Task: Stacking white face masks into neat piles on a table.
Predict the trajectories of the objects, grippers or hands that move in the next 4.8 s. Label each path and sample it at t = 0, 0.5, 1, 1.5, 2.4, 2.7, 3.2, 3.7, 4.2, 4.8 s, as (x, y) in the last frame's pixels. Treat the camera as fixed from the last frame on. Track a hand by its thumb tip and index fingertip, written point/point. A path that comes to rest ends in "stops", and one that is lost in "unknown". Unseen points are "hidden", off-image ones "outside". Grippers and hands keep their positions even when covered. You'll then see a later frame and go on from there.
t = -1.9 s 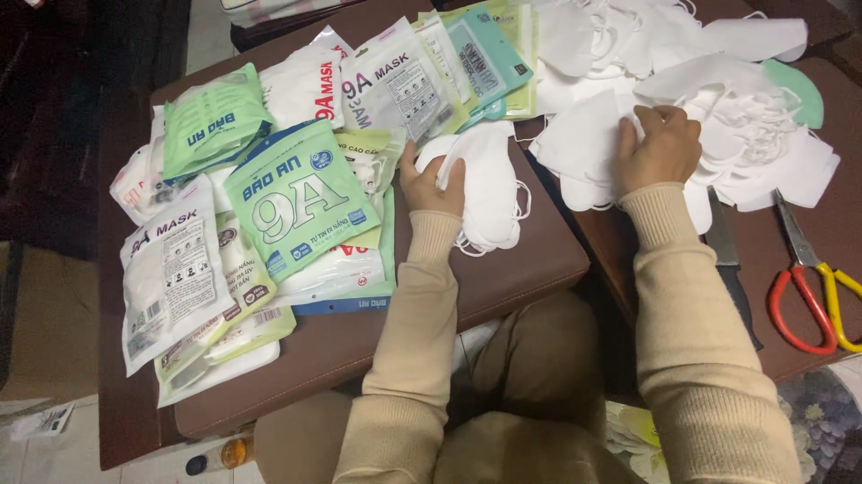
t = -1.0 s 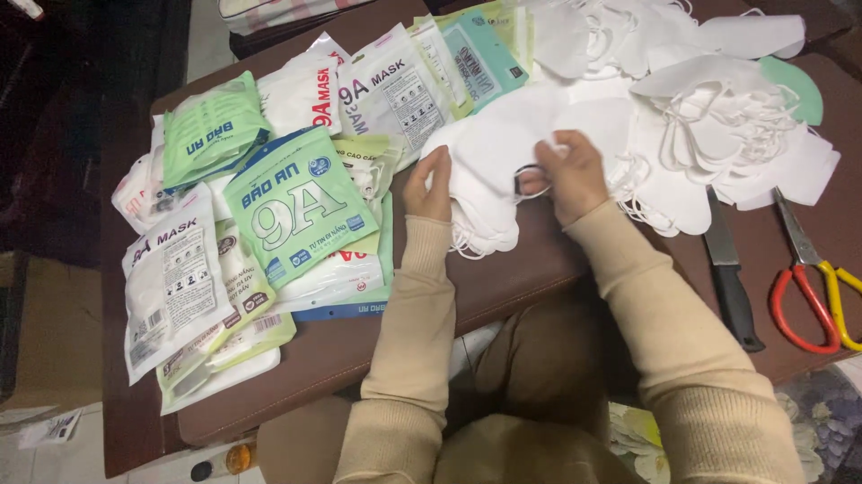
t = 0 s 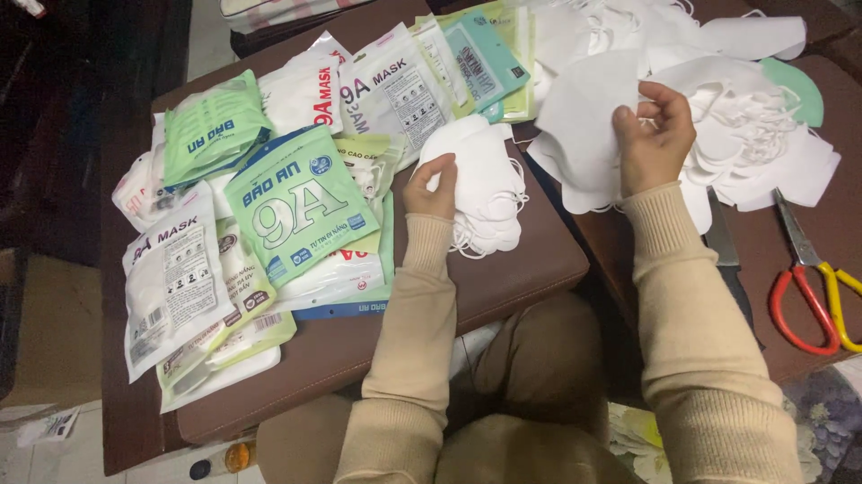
stack of white face masks: (478, 186) (481, 196) (476, 195) (475, 192) (480, 186) (480, 185) (480, 186) (484, 203) (483, 192) (483, 189)
white face mask: (593, 114) (480, 163) (463, 160) (464, 160) hidden hidden hidden hidden hidden hidden
white face mask: hidden hidden (552, 145) (538, 133) (476, 160) (476, 160) (477, 161) hidden hidden hidden
white face mask: hidden hidden hidden hidden (586, 146) (587, 145) (590, 143) (503, 160) (483, 169) (478, 166)
white face mask: hidden hidden hidden hidden hidden hidden hidden (601, 128) (591, 145) (594, 131)
left hand: (451, 165)/(451, 157) (463, 165)/(459, 165) (440, 166)/(406, 141) (447, 153)/(444, 152) (454, 166)/(453, 155) (455, 167)/(454, 155) (457, 167)/(457, 156) (461, 153)/(463, 159) (456, 159)/(457, 160) (451, 161)/(447, 161)
right hand: (623, 108)/(643, 88) (514, 156)/(521, 146) (560, 153)/(567, 140) (548, 141)/(560, 129) (604, 156)/(648, 113) (603, 157)/(628, 131) (621, 140)/(639, 118) (540, 146)/(553, 144) (610, 154)/(652, 120) (626, 128)/(632, 125)

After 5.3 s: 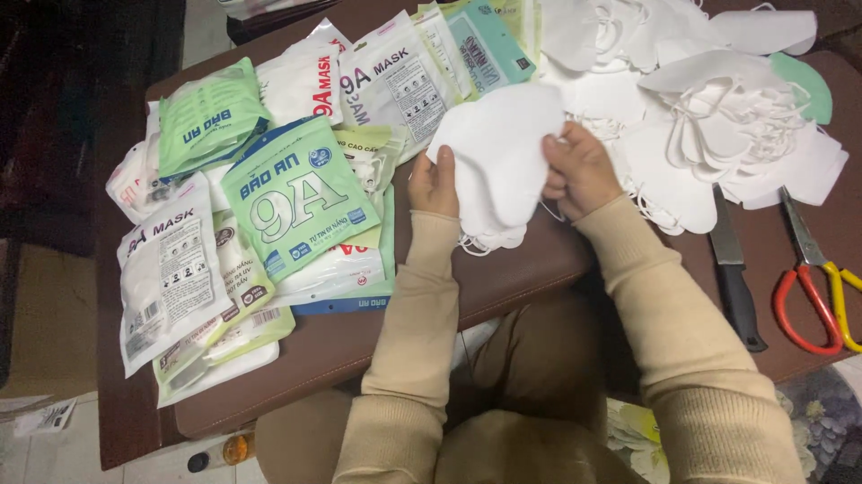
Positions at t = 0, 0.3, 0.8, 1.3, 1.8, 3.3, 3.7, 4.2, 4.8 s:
stack of white face masks: (488, 202) (482, 184) (480, 184) (492, 195) (437, 158) (468, 171) (469, 176) stops
white face mask: (498, 148) (473, 157) (465, 153) hidden hidden hidden hidden hidden hidden
white face mask: hidden hidden (573, 164) (507, 179) hidden hidden hidden hidden hidden
small bunch of white face masks: hidden hidden hidden hidden (489, 187) (546, 175) stops
white face mask: hidden hidden hidden hidden hidden (609, 88) (473, 152) (473, 155) hidden
white face mask: hidden hidden hidden hidden hidden hidden (551, 147) (566, 135) (487, 171)
left hand: (444, 151)/(448, 146) (452, 157)/(417, 137) (442, 162)/(445, 146) (500, 169)/(497, 171) (392, 145)/(396, 149) (452, 156)/(453, 145) (450, 159)/(426, 141) (451, 159)/(453, 144) (455, 157)/(451, 150)
right hand: (545, 136)/(551, 140) (535, 137)/(540, 132) (582, 154)/(599, 145) (499, 180)/(517, 145) (468, 209)/(505, 138) (644, 98)/(657, 88) (548, 138)/(560, 127) (596, 135)/(609, 122) (568, 140)/(579, 131)

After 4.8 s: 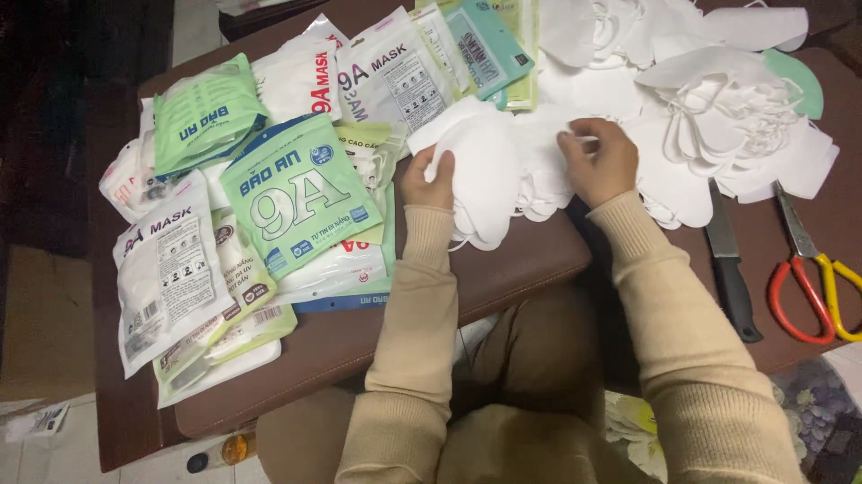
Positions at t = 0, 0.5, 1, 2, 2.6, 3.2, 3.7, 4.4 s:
stack of white face masks: (469, 175) (466, 171) (483, 188) (463, 177) (464, 181) (463, 176) (461, 176) (470, 190)
white face mask: (544, 141) (552, 141) (490, 168) (466, 159) hidden hidden hidden hidden
white face mask: hidden hidden hidden (563, 130) (468, 162) (466, 158) (462, 158) hidden
white face mask: hidden hidden hidden hidden (541, 154) (546, 155) (578, 112) (518, 136)
left hand: (450, 154)/(446, 147) (443, 156)/(444, 141) (473, 153)/(465, 148) (442, 165)/(440, 150) (437, 155)/(438, 155) (431, 152)/(432, 155) (431, 155)/(432, 152) (442, 155)/(446, 156)
right hand: (562, 136)/(573, 127) (574, 141)/(581, 132) (521, 162)/(525, 148) (598, 118)/(601, 114) (552, 155)/(577, 135) (563, 158)/(586, 133) (620, 108)/(630, 108) (573, 122)/(573, 121)

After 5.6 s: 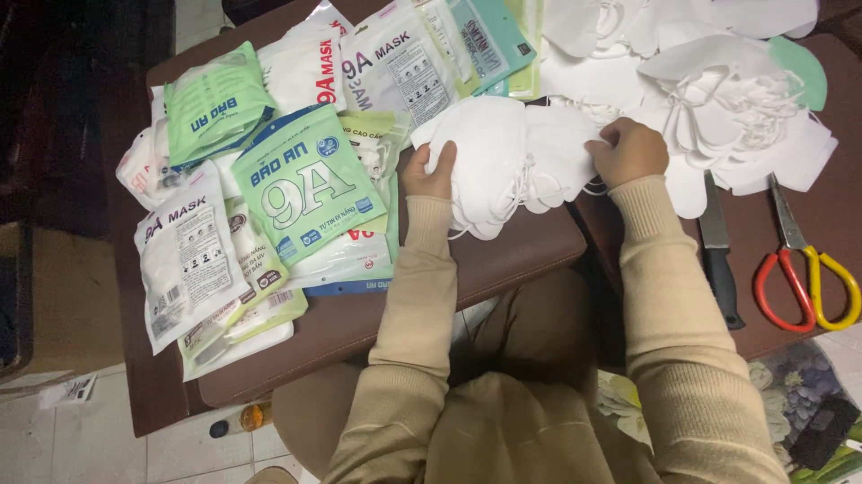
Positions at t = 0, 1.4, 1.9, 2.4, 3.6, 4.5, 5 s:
white face mask: (560, 145) (482, 145) (476, 138) hidden hidden hidden hidden
white face mask: hidden (556, 145) (567, 121) (477, 128) (474, 138) hidden hidden
white face mask: hidden hidden hidden (540, 154) (553, 131) (473, 129) (485, 137)
white face mask: hidden hidden hidden hidden hidden (549, 153) (572, 127)
left hand: (450, 143)/(446, 143) (455, 155)/(460, 143) (452, 145)/(452, 136) (452, 139)/(445, 138) (448, 139)/(441, 136) (425, 141)/(423, 137) (451, 147)/(448, 136)
right hand: (591, 146)/(604, 137) (578, 146)/(591, 135) (608, 104)/(616, 104) (551, 123)/(562, 103) (588, 104)/(595, 104) (558, 157)/(588, 127) (597, 119)/(608, 118)

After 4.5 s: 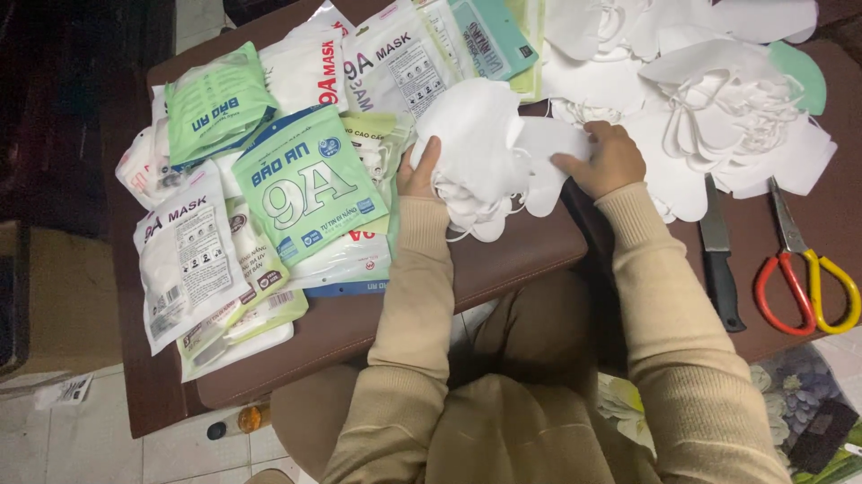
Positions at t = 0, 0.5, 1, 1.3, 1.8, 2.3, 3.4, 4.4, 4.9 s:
stack of white face masks: (474, 164) (482, 165) (480, 178) (471, 165) (456, 158) (465, 152) (504, 164) (507, 159) (463, 118)
white face mask: (550, 156) (573, 130) (522, 156) (468, 142) hidden hidden hidden hidden hidden
small bunch of white face masks: hidden hidden hidden hidden (492, 174) (569, 135) (598, 118) stops
left hand: (426, 143)/(424, 139) (453, 149)/(450, 138) (480, 146)/(474, 141) (429, 134)/(434, 139) (415, 127)/(423, 133) (430, 139)/(429, 138) (476, 141)/(461, 151) (498, 132)/(494, 109) (443, 122)/(446, 83)
right hand: (559, 160)/(588, 130) (597, 123)/(608, 121) (548, 126)/(562, 117) (562, 121)/(568, 114) (484, 179)/(525, 126) (585, 133)/(610, 119) (554, 132)/(555, 123) (543, 106)/(540, 108) (467, 152)/(486, 123)

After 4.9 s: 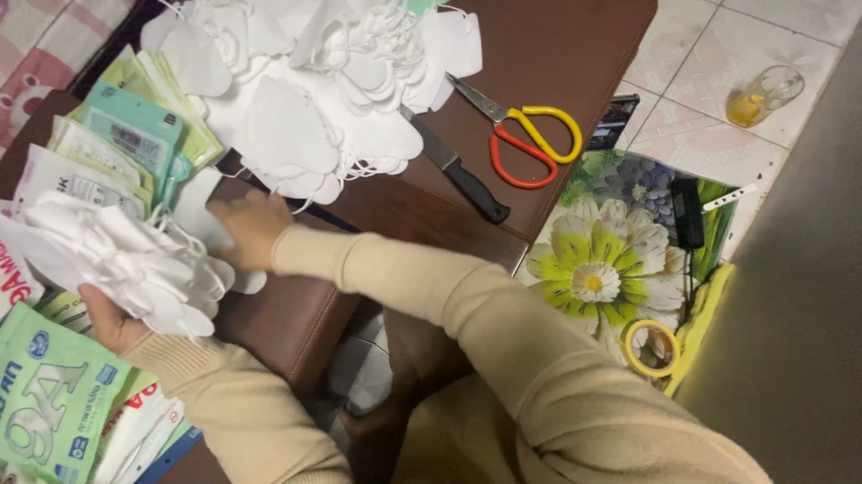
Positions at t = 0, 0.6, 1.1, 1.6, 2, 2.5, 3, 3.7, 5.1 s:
stack of white face masks: (128, 258) (157, 256) (232, 234) (232, 244) (209, 247) (221, 259) (225, 242) (239, 253) (226, 248)
white face mask: (205, 215) (220, 195) (221, 198) (215, 228) (180, 235) hidden hidden hidden hidden
white face mask: hidden hidden hidden (267, 158) (292, 140) (224, 185) (203, 220) hidden hidden
white face mask: hidden hidden hidden hidden hidden hidden (290, 148) (220, 190) (209, 230)
left hand: (86, 288)/(91, 241) (101, 274)/(129, 249) (185, 226)/(180, 224) (190, 251)/(173, 243) (163, 253)/(149, 256) (169, 254)/(159, 244) (176, 258)/(158, 249) (160, 242)/(182, 236) (157, 243)/(176, 240)
right hand: (201, 258)/(210, 217) (221, 195)/(218, 170) (206, 189)/(210, 175) (249, 163)/(249, 122) (305, 111)/(308, 101) (239, 155)/(246, 145) (298, 132)/(298, 86) (241, 152)/(252, 143) (227, 127)/(237, 124)

